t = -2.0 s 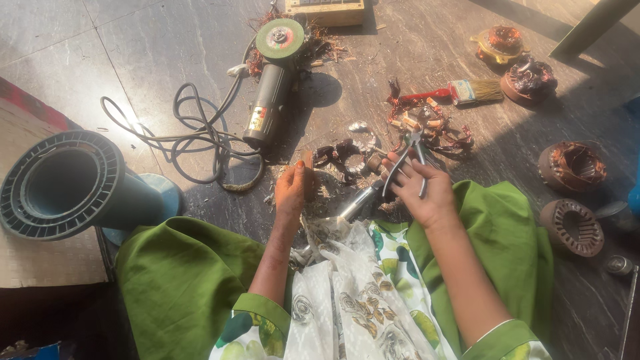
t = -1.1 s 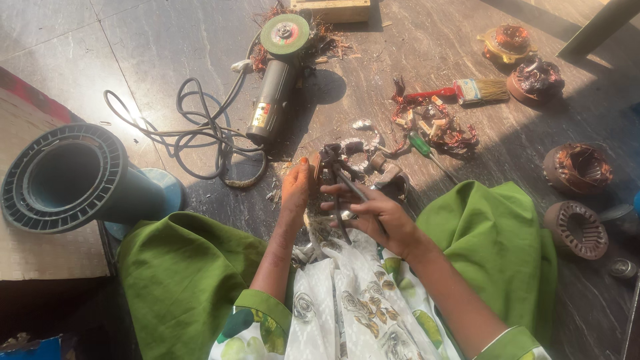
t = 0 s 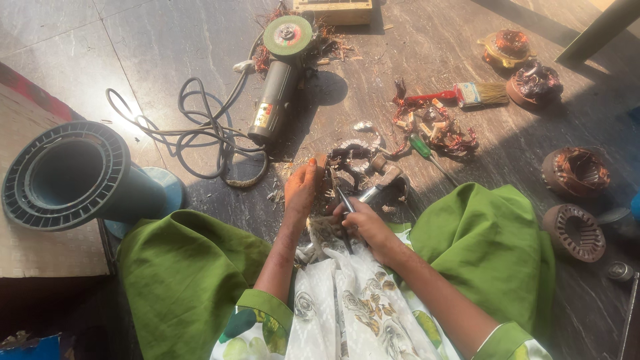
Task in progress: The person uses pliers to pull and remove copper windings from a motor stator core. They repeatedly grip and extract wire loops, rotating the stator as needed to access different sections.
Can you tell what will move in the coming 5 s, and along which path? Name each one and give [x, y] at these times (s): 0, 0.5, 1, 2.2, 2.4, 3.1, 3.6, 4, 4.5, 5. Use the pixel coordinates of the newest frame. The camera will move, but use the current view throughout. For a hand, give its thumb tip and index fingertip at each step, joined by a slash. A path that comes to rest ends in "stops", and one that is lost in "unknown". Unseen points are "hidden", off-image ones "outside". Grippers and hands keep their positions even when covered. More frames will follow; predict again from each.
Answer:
metal pincer pliers: [340, 197] [325, 197] [338, 197] [341, 199] [343, 193] [332, 194] [335, 187] [336, 188] [336, 190] [335, 194]
round slotted stator core: [319, 182] [304, 186] [307, 182] [313, 183] [315, 181] [311, 182] [317, 183] [316, 182] [320, 185] [320, 188]
left hand: [316, 148]/[329, 163] [291, 151]/[303, 160] [293, 144]/[307, 162] [306, 149]/[316, 166] [306, 149]/[317, 167] [306, 151]/[317, 168] [310, 152]/[321, 169] [311, 151]/[322, 171] [316, 152]/[318, 179] [315, 157]/[321, 182]
right hand: [345, 220]/[335, 212] [336, 223]/[329, 230] [361, 226]/[344, 208] [352, 233]/[341, 223] [347, 224]/[337, 207] [335, 220]/[333, 210] [339, 212]/[337, 205] [338, 211]/[335, 203] [339, 212]/[340, 204] [333, 213]/[338, 206]

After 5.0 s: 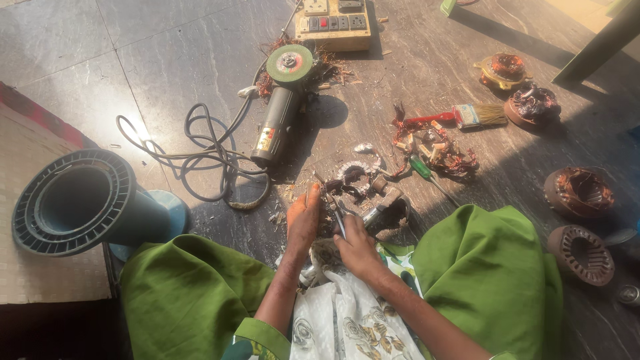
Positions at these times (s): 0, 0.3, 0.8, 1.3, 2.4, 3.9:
metal pincer pliers: [337, 215] [340, 216] [339, 218] [339, 227] [335, 228] [332, 227]
left hand: [317, 179]/[323, 204] [324, 180]/[327, 204] [317, 177]/[332, 193] [309, 177]/[329, 200] [319, 181]/[331, 202] [310, 176]/[329, 184]
right hand: [335, 235]/[341, 227] [335, 224]/[343, 216] [350, 222]/[340, 231] [350, 227]/[339, 238] [342, 234]/[333, 233] [345, 229]/[330, 246]

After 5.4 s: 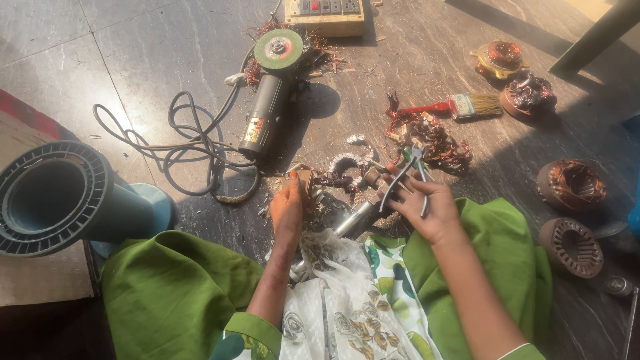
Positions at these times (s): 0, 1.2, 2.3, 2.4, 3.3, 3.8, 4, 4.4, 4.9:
metal pincer pliers: [410, 170] [342, 210] [344, 212] [345, 213] [336, 213] [330, 220] [329, 221] [328, 219] [331, 236]
round slotted stator core: [303, 193] [315, 193] [319, 197] [319, 198] [320, 203] [314, 200] [313, 198] [313, 192] [281, 193]
left hand: [293, 165]/[311, 185] [308, 170]/[326, 177] [316, 172]/[325, 183] [318, 174]/[326, 185] [312, 169]/[327, 192] [298, 171]/[318, 186] [295, 170]/[315, 179] [289, 167]/[314, 170] [246, 174]/[267, 166]
right hand: [412, 178]/[405, 166] [348, 235]/[341, 225] [349, 236]/[345, 210] [347, 234]/[347, 207] [339, 223]/[336, 233] [338, 223]/[332, 237] [338, 222]/[333, 235] [343, 221]/[338, 234] [354, 250]/[353, 267]

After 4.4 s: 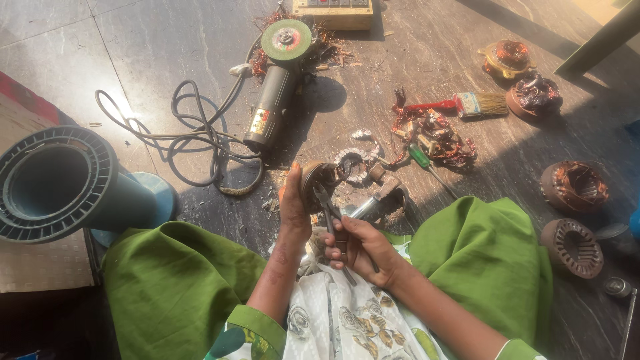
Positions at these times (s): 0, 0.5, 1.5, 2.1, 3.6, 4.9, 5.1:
metal pincer pliers: [331, 214] [335, 230] [389, 180] [338, 216] stops
round slotted stator core: [317, 186] [284, 186] [317, 191] [317, 193] [323, 196] [324, 188] [320, 194]
left hand: [294, 160]/[318, 164] [250, 167]/[270, 158] [306, 160]/[322, 174] [306, 162]/[320, 185] [318, 168]/[326, 184] [300, 168]/[325, 167] [312, 165]/[323, 176]
right hand: [347, 217]/[341, 230] [359, 245]/[357, 262] [390, 205]/[374, 177] [349, 238]/[327, 226] [352, 233]/[337, 225] [363, 246]/[366, 239] [351, 243]/[354, 236]

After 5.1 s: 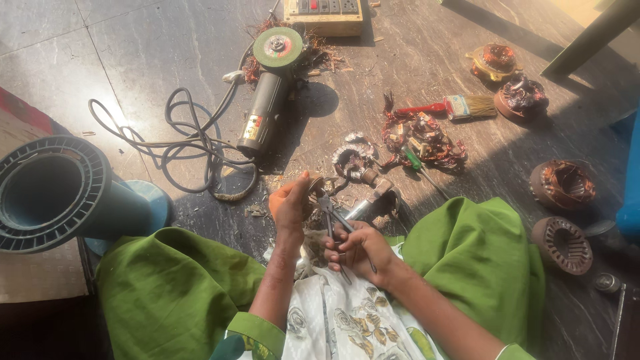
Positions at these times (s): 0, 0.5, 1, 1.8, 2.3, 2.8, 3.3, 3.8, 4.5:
metal pincer pliers: [332, 217] [335, 211] [338, 216] [340, 218] [338, 214] [344, 213] [343, 213] [340, 213] [357, 191]
round slotted stator core: [314, 198] [308, 204] [312, 204] [320, 206] [323, 206] [327, 211] [329, 209] [320, 197] [299, 196]
left hand: [306, 169]/[317, 180] [301, 165]/[306, 180] [308, 166]/[315, 183] [318, 172]/[324, 194] [321, 174]/[321, 200] [329, 181]/[330, 202] [326, 181]/[329, 197] [299, 169]/[319, 178] [266, 170]/[283, 165]
right hand: [346, 246]/[349, 239] [350, 231]/[349, 230] [348, 245]/[342, 239] [341, 235]/[328, 229] [338, 231]/[329, 227] [344, 226]/[333, 226] [343, 221]/[336, 227] [352, 219]/[343, 221] [375, 209]/[365, 214]

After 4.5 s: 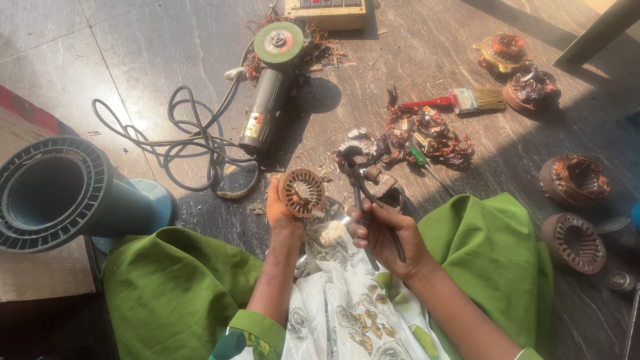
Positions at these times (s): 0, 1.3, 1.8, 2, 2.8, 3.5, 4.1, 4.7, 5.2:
metal pincer pliers: [360, 188] [401, 162] [390, 171] [374, 192] [357, 199] [359, 202] [370, 181] [326, 218] [331, 216]
round slotted stator core: [302, 193] [310, 198] [311, 198] [311, 198] [303, 190] [307, 191] [327, 198] [313, 196] [316, 198]
left hand: [269, 167]/[286, 162] [285, 168]/[305, 172] [287, 167]/[303, 173] [288, 166]/[306, 171] [271, 171]/[289, 165] [276, 167]/[292, 170] [303, 169]/[319, 177] [286, 171]/[306, 174] [293, 164]/[311, 174]
right hand: [379, 206]/[369, 211] [413, 181]/[391, 153] [399, 194]/[382, 169] [381, 218]/[373, 216] [363, 218]/[358, 211] [360, 218]/[357, 211] [357, 201]/[361, 194] [338, 250]/[326, 242] [339, 248]/[321, 233]

